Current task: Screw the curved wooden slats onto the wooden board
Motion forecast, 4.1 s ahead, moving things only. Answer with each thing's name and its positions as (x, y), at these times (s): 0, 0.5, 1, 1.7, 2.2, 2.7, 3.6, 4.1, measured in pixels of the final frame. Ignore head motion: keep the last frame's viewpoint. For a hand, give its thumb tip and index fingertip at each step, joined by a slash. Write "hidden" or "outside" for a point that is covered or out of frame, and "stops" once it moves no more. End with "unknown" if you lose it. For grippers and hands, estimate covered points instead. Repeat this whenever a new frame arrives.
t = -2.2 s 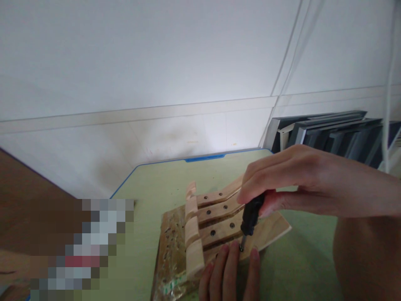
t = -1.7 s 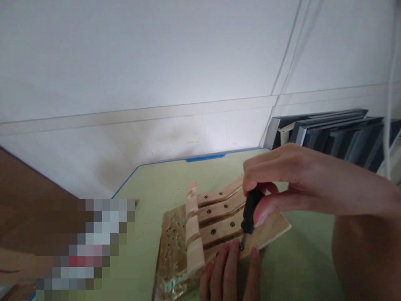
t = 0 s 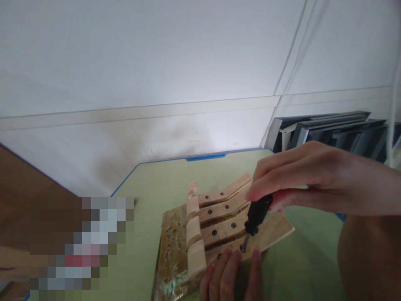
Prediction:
left hand: (244, 265)/(262, 255) (246, 272)/(259, 255) stops
right hand: (267, 212)/(250, 209) (249, 216)/(267, 211) (248, 207)/(274, 204) (267, 207)/(246, 205) (251, 212)/(267, 209) (242, 200)/(253, 204) (265, 204)/(243, 208) (267, 210)/(253, 211)

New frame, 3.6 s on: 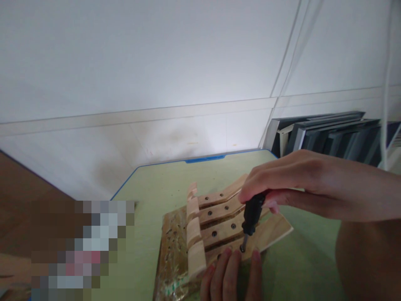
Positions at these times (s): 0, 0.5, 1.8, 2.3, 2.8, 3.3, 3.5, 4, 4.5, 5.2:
black-handled screwdriver: (251, 218) (255, 218) (251, 215) (253, 222) (261, 224) (261, 219) (263, 216) (261, 217) (260, 219) (259, 221)
right hand: (261, 202)/(241, 207) (262, 207)/(250, 210) (257, 204)/(259, 210) (266, 211)/(248, 218) (271, 241)/(264, 222) (251, 210)/(281, 204) (249, 203)/(284, 200) unknown

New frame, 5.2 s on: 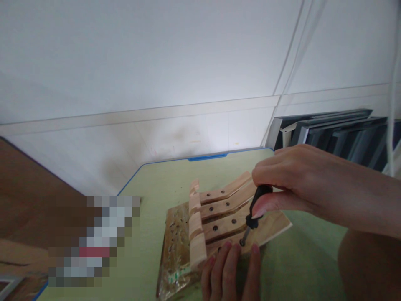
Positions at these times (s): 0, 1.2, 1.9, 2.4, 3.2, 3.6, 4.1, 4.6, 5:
black-handled screwdriver: (254, 214) (246, 217) (252, 210) (253, 219) (247, 222) (248, 213) (246, 212) (244, 221) (246, 213)
right hand: (251, 206)/(277, 202) (258, 207)/(248, 213) (246, 194)/(274, 197) (236, 214)/(275, 205) (258, 219)/(239, 220) (249, 215)/(248, 211) (230, 205)/(263, 194) (258, 219)/(239, 228) (254, 214)/(249, 214)

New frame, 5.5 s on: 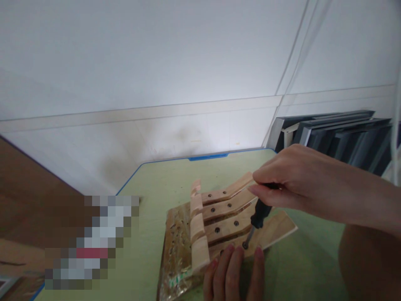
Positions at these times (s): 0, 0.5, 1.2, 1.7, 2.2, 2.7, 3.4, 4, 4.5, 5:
black-handled screwdriver: (259, 213) (253, 218) (254, 218) (259, 219) (255, 215) (257, 212) (254, 219) (261, 216) (257, 219) (260, 220)
right hand: (248, 190)/(284, 195) (262, 216)/(251, 220) (263, 221)/(252, 218) (266, 222)/(259, 218) (255, 207)/(259, 209) (244, 193)/(286, 191) (266, 213)/(247, 223) (252, 209)/(275, 204) (274, 218)/(264, 230) (267, 229)/(267, 228)

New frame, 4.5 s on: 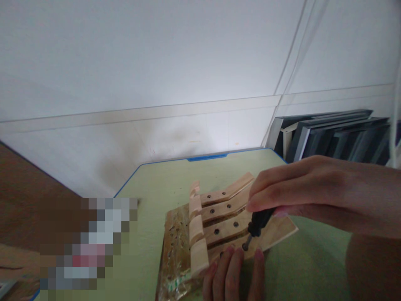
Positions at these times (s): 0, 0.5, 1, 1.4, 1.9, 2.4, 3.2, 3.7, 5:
black-handled screwdriver: (258, 222) (260, 223) (258, 218) (256, 226) (258, 223) (256, 214) (261, 229) (258, 220) (257, 222)
right hand: (275, 222)/(265, 234) (268, 232)/(268, 231) (248, 212)/(279, 205) (262, 231)/(250, 236) (262, 233)/(255, 219) (246, 198)/(271, 198) (278, 228)/(259, 238) (253, 222)/(271, 215) (257, 223)/(257, 223)

